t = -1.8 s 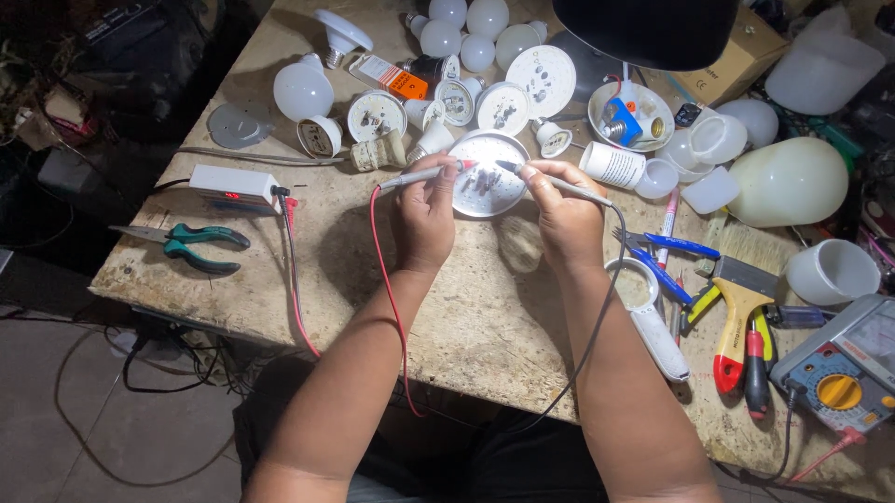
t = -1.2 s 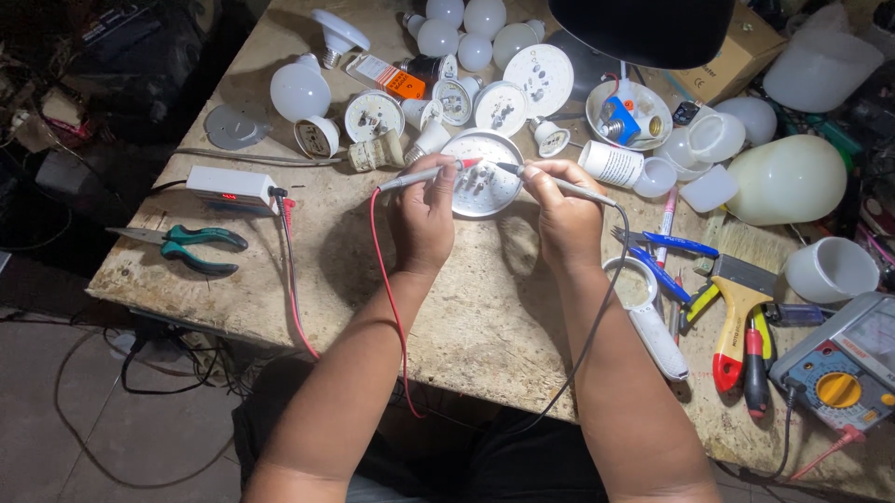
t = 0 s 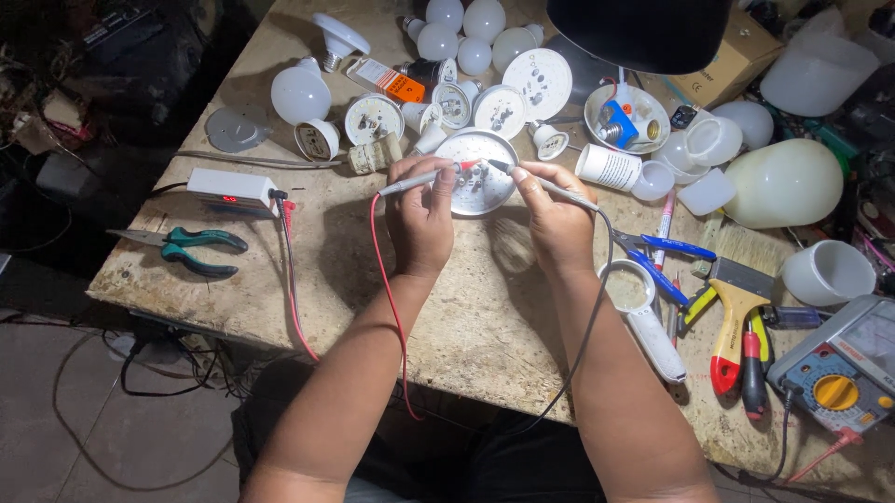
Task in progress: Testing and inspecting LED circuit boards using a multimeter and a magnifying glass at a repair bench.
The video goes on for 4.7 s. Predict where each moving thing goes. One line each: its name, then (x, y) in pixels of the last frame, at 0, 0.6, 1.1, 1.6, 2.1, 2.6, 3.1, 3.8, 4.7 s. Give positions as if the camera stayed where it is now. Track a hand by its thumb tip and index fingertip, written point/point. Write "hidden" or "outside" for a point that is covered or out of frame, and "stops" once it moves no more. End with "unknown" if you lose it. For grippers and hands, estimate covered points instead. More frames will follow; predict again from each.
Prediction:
red test probe: (421, 179) (412, 179) (411, 178) (417, 179) (419, 178) (419, 179) (419, 178) (414, 178) (393, 178)
large open LED bulb with round circuit board: (474, 172) (474, 170) (475, 171) (476, 174) (476, 173) (475, 174) (475, 174) (473, 173) (445, 169)
left hand: (448, 168)/(450, 167) (440, 168)/(444, 166) (437, 168)/(441, 165) (444, 171)/(449, 169) (444, 170)/(447, 168) (445, 169)/(448, 167) (444, 168)/(447, 167) (441, 168)/(444, 167) (421, 164)/(424, 162)
right hand: (516, 170)/(523, 161) (530, 161)/(534, 159) (538, 164)/(538, 162) (520, 173)/(524, 169) stops

